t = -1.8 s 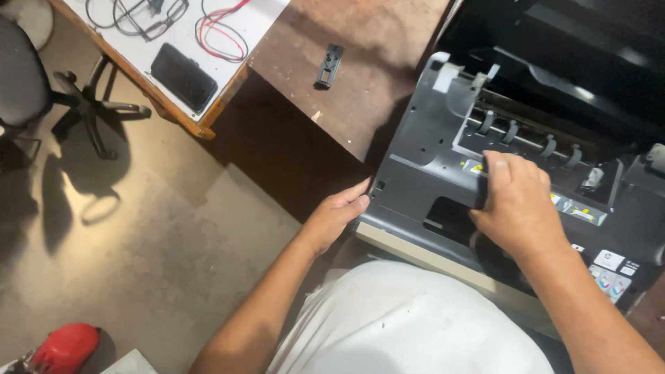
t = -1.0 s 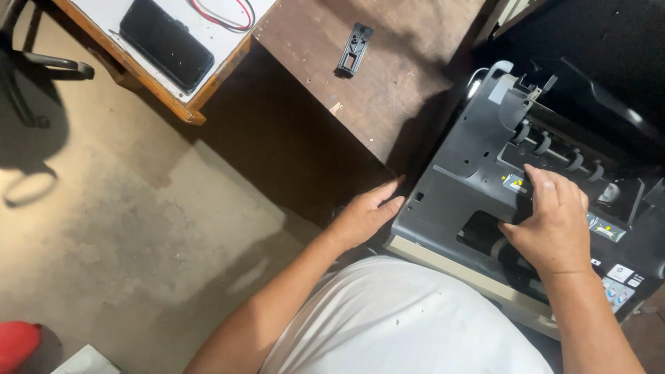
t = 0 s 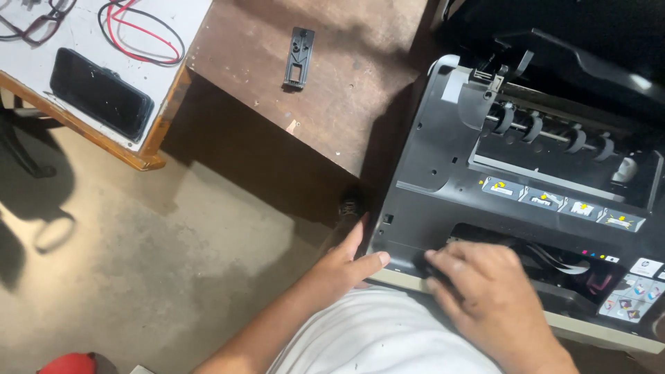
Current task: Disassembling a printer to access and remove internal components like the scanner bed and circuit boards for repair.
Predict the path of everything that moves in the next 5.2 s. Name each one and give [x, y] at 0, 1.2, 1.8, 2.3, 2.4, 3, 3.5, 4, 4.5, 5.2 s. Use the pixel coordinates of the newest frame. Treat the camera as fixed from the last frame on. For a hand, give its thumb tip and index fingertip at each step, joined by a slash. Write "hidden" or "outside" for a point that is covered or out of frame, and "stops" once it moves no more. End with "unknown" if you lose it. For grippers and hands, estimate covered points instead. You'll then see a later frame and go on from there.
beige control panel with green circuit board: [530, 316] [530, 316] [518, 309] [506, 311] [508, 310] [525, 313] [514, 308] stops
screwdriver with orange and black handle: hidden hidden hidden [631, 217] [631, 217] [631, 217] [631, 217] [631, 217] [626, 208] outside
dark gray printer housing: [556, 206] [566, 207] [533, 202] [516, 201] [520, 200] [543, 207] [552, 200] stops
left hand: [385, 253]/[370, 211] [389, 261]/[383, 211] [381, 260]/[373, 233] [361, 258]/[332, 231] [360, 259]/[344, 230] [386, 256]/[371, 237] [441, 310]/[425, 265] [473, 343]/[455, 311] outside/[513, 357] [640, 332]/[567, 324]
right hand: [432, 281]/[433, 252] [572, 342]/[571, 333] [635, 349]/[632, 330] [607, 345]/[607, 326] [609, 345]/[610, 328] [613, 347]/[625, 337] [619, 367]/[630, 341] [634, 356]/[634, 332] [632, 245]/[616, 231] outside

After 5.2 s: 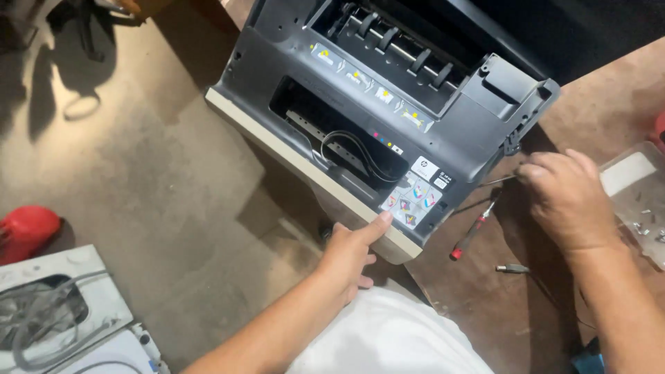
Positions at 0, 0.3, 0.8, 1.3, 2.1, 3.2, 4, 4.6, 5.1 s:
screwdriver with orange and black handle: [519, 176] [519, 229] [456, 252] [445, 245] [456, 249] [432, 248] [453, 266] [454, 263] [446, 255]
left hand: [387, 212]/[365, 228] [390, 213]/[372, 224] [388, 216]/[376, 224] [388, 216]/[377, 221] [389, 215]/[375, 225] [389, 212]/[373, 226] [389, 216]/[368, 228] stops
right hand: [535, 181]/[520, 173] [540, 245]/[513, 227] [471, 268]/[444, 250] [475, 263]/[455, 256] [493, 271]/[453, 253] [437, 282]/[439, 282] [467, 296]/[448, 261] [473, 298]/[452, 262] [480, 295]/[446, 256]

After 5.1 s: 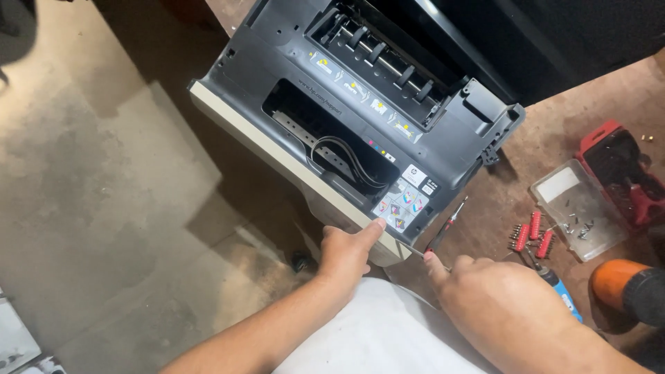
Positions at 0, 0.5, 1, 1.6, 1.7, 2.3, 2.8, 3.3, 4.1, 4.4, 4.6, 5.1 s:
beige control panel with green circuit board: [296, 169] [296, 169] [300, 174] [319, 185] [310, 180] [304, 182] [296, 169] [297, 166] [307, 173] [304, 174] [297, 164] [290, 156]
screwdriver with orange and black handle: [428, 258] [422, 255] [439, 261] [399, 236] [387, 228] [293, 160] [274, 135] [280, 135] [269, 115] [240, 101] [257, 88] [283, 139]
left hand: [380, 220]/[354, 233] [381, 222]/[351, 235] [360, 231]/[343, 234] [329, 182]/[303, 182] [310, 172]/[276, 170] [250, 116]/[237, 125] [250, 116]/[234, 125] [250, 114]/[236, 126] [259, 127]/[242, 133] [257, 124]/[238, 134] [247, 118]/[242, 122] [244, 118]/[245, 120]
right hand: [463, 293]/[431, 259] [448, 298]/[423, 258] [458, 285]/[439, 253] [399, 253]/[392, 222] [388, 243]/[381, 213] [296, 179]/[289, 154] [284, 145]/[272, 136] [294, 145]/[276, 136] [276, 118]/[258, 133] [272, 103]/[262, 126] [257, 86]/[249, 111] [285, 147]/[265, 141]

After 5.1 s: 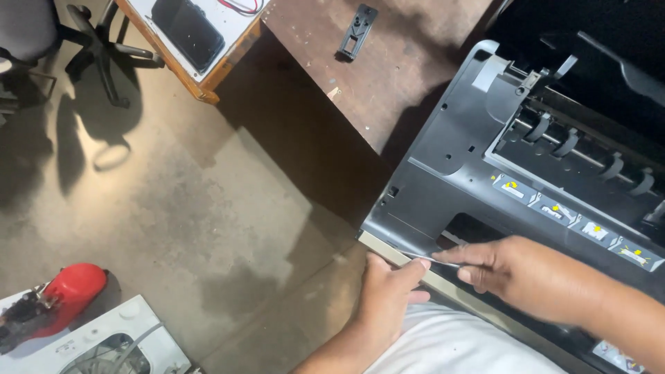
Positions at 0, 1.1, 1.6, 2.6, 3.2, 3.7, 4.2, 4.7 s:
beige control panel with green circuit board: [497, 318] [497, 324] [485, 314] [485, 312] [487, 309] [483, 302] stops
screwdriver with orange and black handle: [457, 266] [496, 280] [541, 354] [558, 368] [553, 358] [549, 351] [549, 340] [573, 354]
left hand: [424, 262]/[414, 251] [423, 259]/[404, 256] [417, 263]/[397, 253] [416, 261]/[390, 265] [424, 262]/[415, 269] [427, 258]/[428, 256] [424, 258]/[405, 266] [430, 256]/[413, 261]
right hand: [464, 280]/[433, 264] [507, 300]/[492, 275] outside/[538, 345] outside/[556, 353] outside/[546, 350] outside/[542, 339] outside/[556, 336] outside/[535, 332]

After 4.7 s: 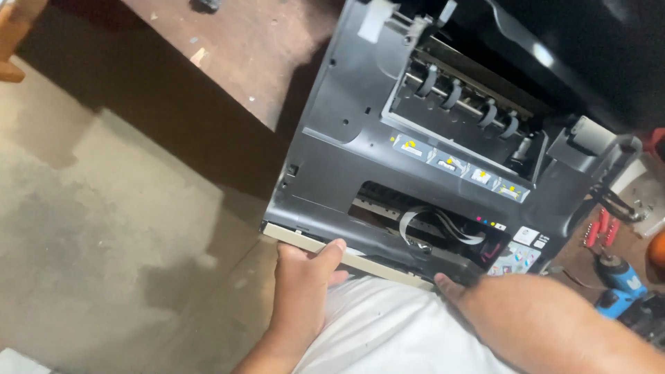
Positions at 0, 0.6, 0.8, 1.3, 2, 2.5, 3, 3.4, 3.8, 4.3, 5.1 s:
beige control panel with green circuit board: [391, 273] [397, 295] [394, 306] [396, 322] [385, 312] [367, 335] [399, 347] [425, 339] [463, 369] outside outside
screwdriver with orange and black handle: [471, 293] [491, 297] [495, 303] [491, 315] [484, 341] [502, 349] outside outside outside outside outside
white flat ribbon cable: hidden [422, 301] [422, 301] [422, 301] [422, 301] [422, 301] [422, 301] [422, 301] [430, 323] [403, 283] [405, 292]
left hand: [338, 243]/[323, 250] [335, 259]/[324, 259] [327, 267]/[319, 267] [316, 270]/[321, 265] [326, 290]/[341, 266] [291, 338]/[308, 296] [292, 308]/[311, 282] [316, 292]/[324, 309] outside/[449, 341] [456, 369]/[442, 370] [446, 368]/[428, 372]
right hand: [487, 322]/[441, 283] [489, 308]/[484, 291] [490, 314]/[493, 303] [477, 322]/[472, 324] [474, 347]/[469, 326] [486, 360]/[484, 339] outside/[531, 344] outside/[573, 345] outside/[559, 340] outside/[529, 337] outside/[504, 366]

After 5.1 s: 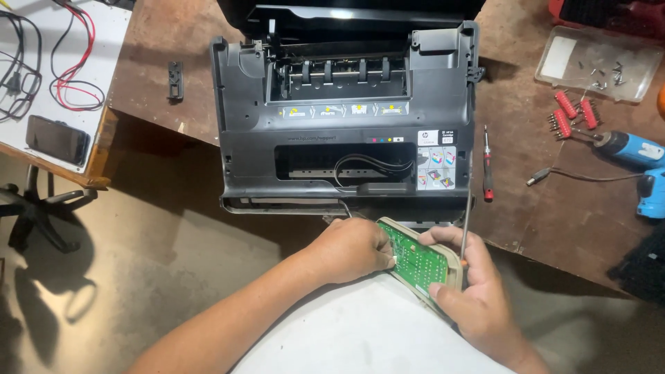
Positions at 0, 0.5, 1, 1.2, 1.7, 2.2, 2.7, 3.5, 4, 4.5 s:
beige control panel with green circuit board: [397, 260] [395, 252] [410, 238] [416, 238] [410, 225] [409, 221] [401, 228] [391, 235] [398, 226] [385, 216]
screwdriver with orange and black handle: [464, 239] [464, 233] [542, 197] [568, 186] [607, 182] [608, 174] [575, 204] [548, 211] [556, 209] [556, 218]
left hand: [394, 261]/[380, 270] [385, 259]/[372, 270] [399, 268]/[419, 205] [417, 268]/[436, 201] [412, 246]/[441, 210] [407, 231]/[433, 206] [421, 218]/[406, 234] [437, 229]/[415, 228] [431, 236]/[416, 231] [410, 236]/[451, 221]
right hand: [435, 288]/[429, 236] [437, 283]/[431, 232] [539, 243]/[513, 195] [580, 233]/[547, 187] [599, 234]/[581, 194] [629, 207]/[578, 182] [567, 194]/[544, 183] [527, 214]/[519, 205] [535, 213]/[531, 203] [554, 216]/[526, 191]

